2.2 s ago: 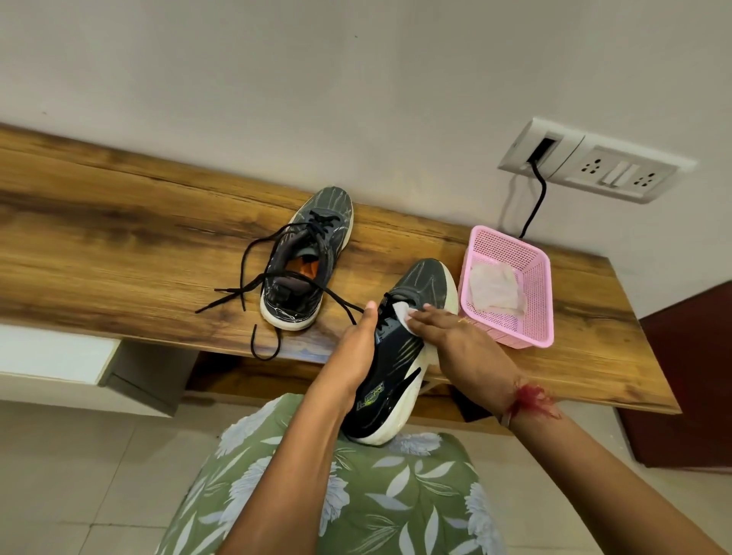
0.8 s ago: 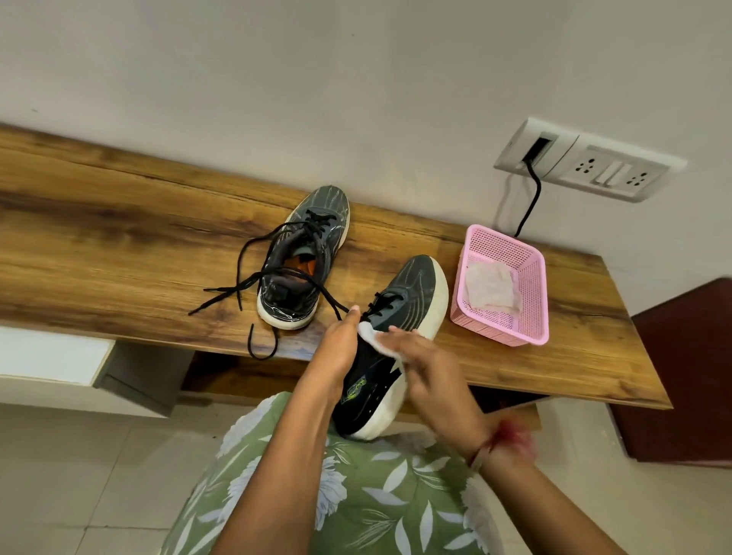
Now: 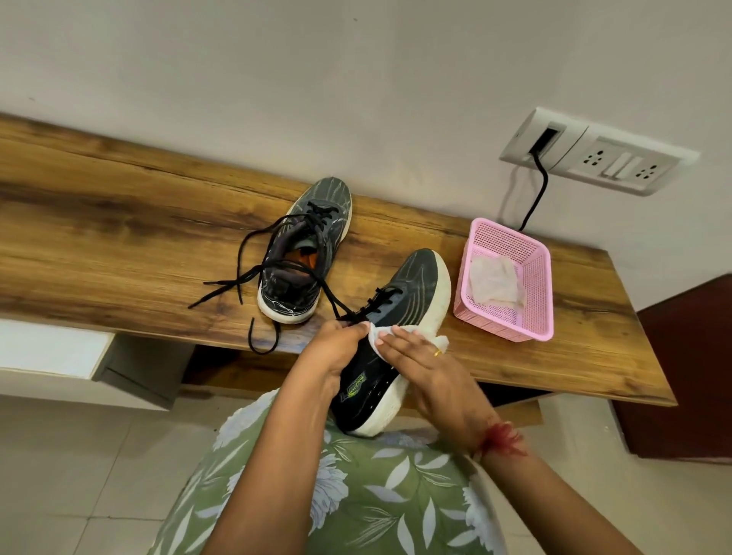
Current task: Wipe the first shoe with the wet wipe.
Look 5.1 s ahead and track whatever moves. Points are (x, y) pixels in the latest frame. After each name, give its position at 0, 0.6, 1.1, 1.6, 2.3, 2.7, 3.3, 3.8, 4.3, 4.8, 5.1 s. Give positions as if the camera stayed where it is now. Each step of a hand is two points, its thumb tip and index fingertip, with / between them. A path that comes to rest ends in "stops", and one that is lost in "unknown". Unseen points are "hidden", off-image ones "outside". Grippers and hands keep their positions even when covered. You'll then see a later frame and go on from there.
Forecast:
white wet wipe: (400, 336) (376, 357) (408, 330) (376, 343) (364, 336) (377, 329) (486, 278) (413, 319) (430, 317) (427, 328) (445, 311)
left hand: (367, 326)/(367, 331) (363, 322)/(373, 329) (365, 319)/(372, 327) (367, 319)/(375, 325) (363, 315)/(372, 328) (369, 320)/(381, 328) (371, 317)/(382, 329) (375, 318)/(384, 331) (374, 317)/(387, 330) (376, 317)/(381, 319) (386, 319)/(385, 325)
right hand: (402, 374)/(379, 342) (415, 388)/(378, 355) (433, 357)/(409, 322) (411, 380)/(383, 343) (401, 374)/(370, 335) (410, 368)/(380, 327) (503, 276)/(477, 256) (429, 367)/(418, 322) (448, 361)/(439, 320) (438, 367)/(428, 327) (456, 357)/(451, 313)

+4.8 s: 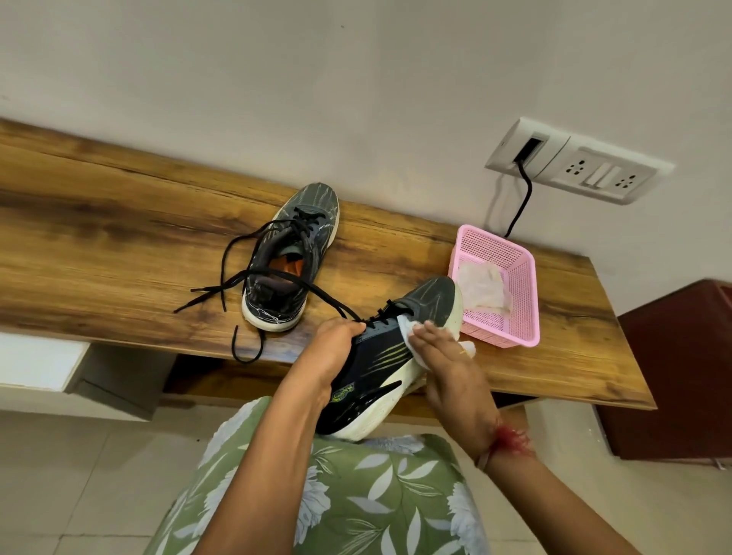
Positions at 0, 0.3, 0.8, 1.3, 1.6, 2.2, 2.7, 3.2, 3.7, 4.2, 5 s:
white wet wipe: (413, 335) (432, 318) (412, 330) (447, 311) (435, 311) (421, 329) (440, 308) (493, 280) (426, 310) (433, 298) (427, 296)
left hand: (362, 325)/(367, 327) (372, 327)/(370, 334) (364, 324)/(365, 332) (362, 318)/(360, 330) (379, 328)/(364, 325) (378, 334)/(363, 325) (380, 337)/(365, 328) (376, 335)/(357, 325) (388, 334)/(365, 327) (379, 338)/(362, 331) (382, 331)/(362, 325)
right hand: (424, 375)/(414, 334) (443, 364)/(438, 320) (432, 384)/(416, 337) (465, 339)/(452, 313) (461, 345)/(440, 314) (448, 356)/(426, 332) (469, 328)/(444, 307) (509, 264)/(486, 246) (447, 355)/(432, 314) (460, 341)/(441, 303) (442, 318)/(421, 286)

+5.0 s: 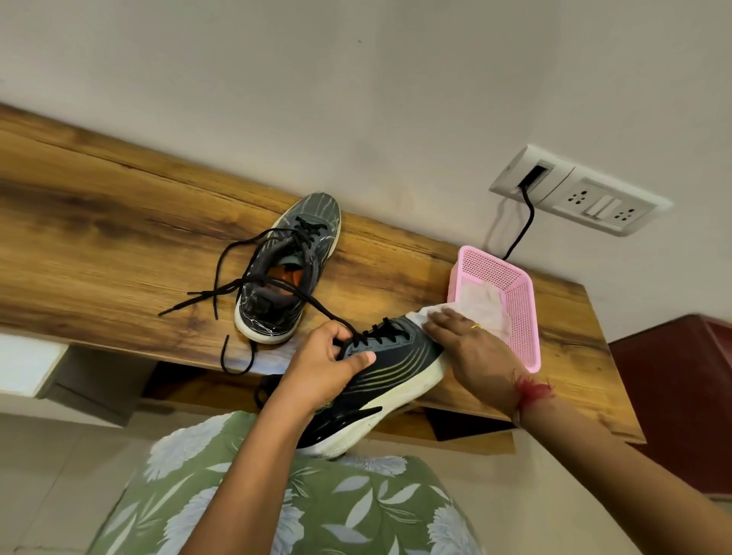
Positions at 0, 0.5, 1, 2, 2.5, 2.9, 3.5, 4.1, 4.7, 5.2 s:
black and grey sneaker: (372, 378) (371, 376) (377, 380) (371, 382) (368, 377) (380, 383) (383, 378) (390, 341) (370, 344) (369, 353)
white wet wipe: (427, 317) (435, 316) (436, 310) (438, 331) (433, 326) (435, 336) (429, 325) (506, 289) (479, 312) (492, 324)
left hand: (381, 353)/(359, 343) (380, 352)/(358, 342) (382, 355)/(360, 344) (359, 334)/(353, 360) (342, 316)/(362, 349) (326, 307)/(360, 361) (342, 319)/(385, 356) (354, 302)/(389, 335) (334, 313)/(363, 328) (346, 339)/(363, 340)
right hand: (440, 341)/(421, 306) (439, 342)/(419, 319) (454, 330)/(431, 301) (444, 400)/(429, 346) (427, 372)/(419, 334) (423, 385)/(419, 335) (420, 368)/(413, 328) (516, 284)/(505, 267) (505, 306)/(504, 285) (513, 304)/(503, 290)

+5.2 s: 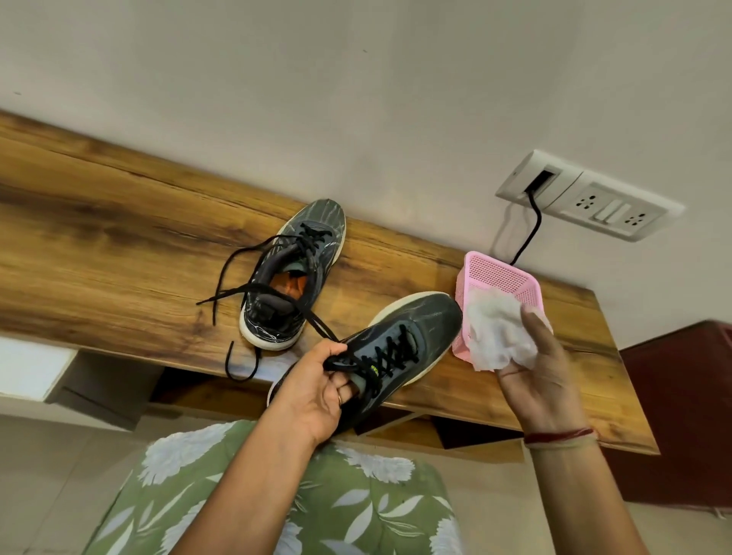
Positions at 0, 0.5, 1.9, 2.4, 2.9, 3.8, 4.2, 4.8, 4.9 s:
black and grey sneaker: (373, 360) (376, 366) (375, 372) (374, 373) (373, 372) (382, 381) (384, 371) (383, 368) (385, 364)
white wet wipe: (499, 332) (438, 343) (450, 326) (452, 329) (443, 334) (488, 331) (430, 337) (373, 307) (429, 301)
left hand: (350, 347)/(367, 348) (359, 346)/(368, 349) (344, 341)/(368, 349) (340, 344)/(363, 349) (344, 342)/(367, 346) (366, 368)/(372, 370) (381, 377)/(381, 369) (384, 368)/(392, 363) (382, 371)/(380, 370)
right hand: (519, 312)/(510, 297) (436, 379)/(429, 331) (448, 377)/(435, 333) (461, 365)/(449, 326) (439, 386)/(423, 345) (500, 319)/(500, 299) (405, 301)/(403, 297) (348, 301)/(353, 300) (385, 286)/(394, 292)

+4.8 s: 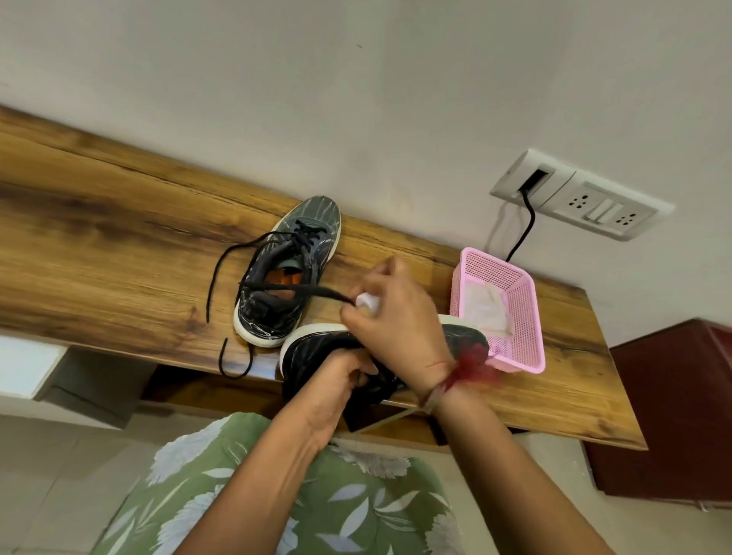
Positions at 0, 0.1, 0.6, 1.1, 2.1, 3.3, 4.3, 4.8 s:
black and grey sneaker: (377, 364) (379, 360) (378, 343) (383, 360) (385, 366) stops
white wet wipe: (367, 303) (424, 297) (530, 432) (517, 370) (499, 356) (475, 392) (499, 397) (506, 378)
left hand: (379, 364)/(386, 359) (376, 367)/(374, 366) (338, 313)/(374, 324) (370, 341)/(382, 345) stops
right hand: (343, 297)/(348, 296) (380, 282)/(389, 288) (481, 448)/(483, 430) (505, 345)/(499, 331) (510, 331)/(492, 334) (480, 388)/(463, 359) (503, 384)/(498, 377) (522, 343)/(514, 336)

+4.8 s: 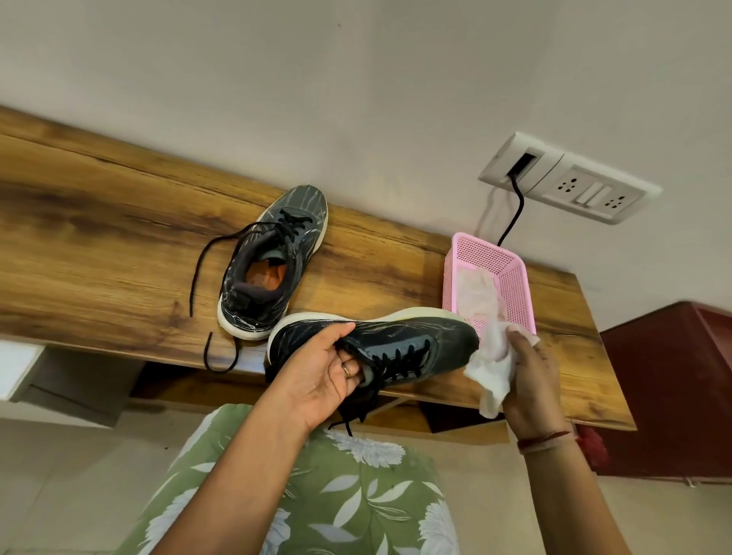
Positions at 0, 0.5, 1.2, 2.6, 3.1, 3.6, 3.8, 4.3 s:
white wet wipe: (495, 364) (468, 328) (454, 328) (438, 335) (463, 331) (462, 323) (414, 331) (430, 337)
left hand: (359, 328)/(371, 332) (360, 328)/(375, 330) (359, 328)/(374, 332) (344, 310)/(377, 336) (323, 311)/(371, 333) stops
right hand: (511, 328)/(503, 322) (478, 337)/(471, 318) (456, 356)/(451, 327) (443, 351)/(439, 336) (462, 335)/(466, 320) (477, 332)/(472, 320) (437, 339)/(423, 324) (435, 329)/(429, 321)

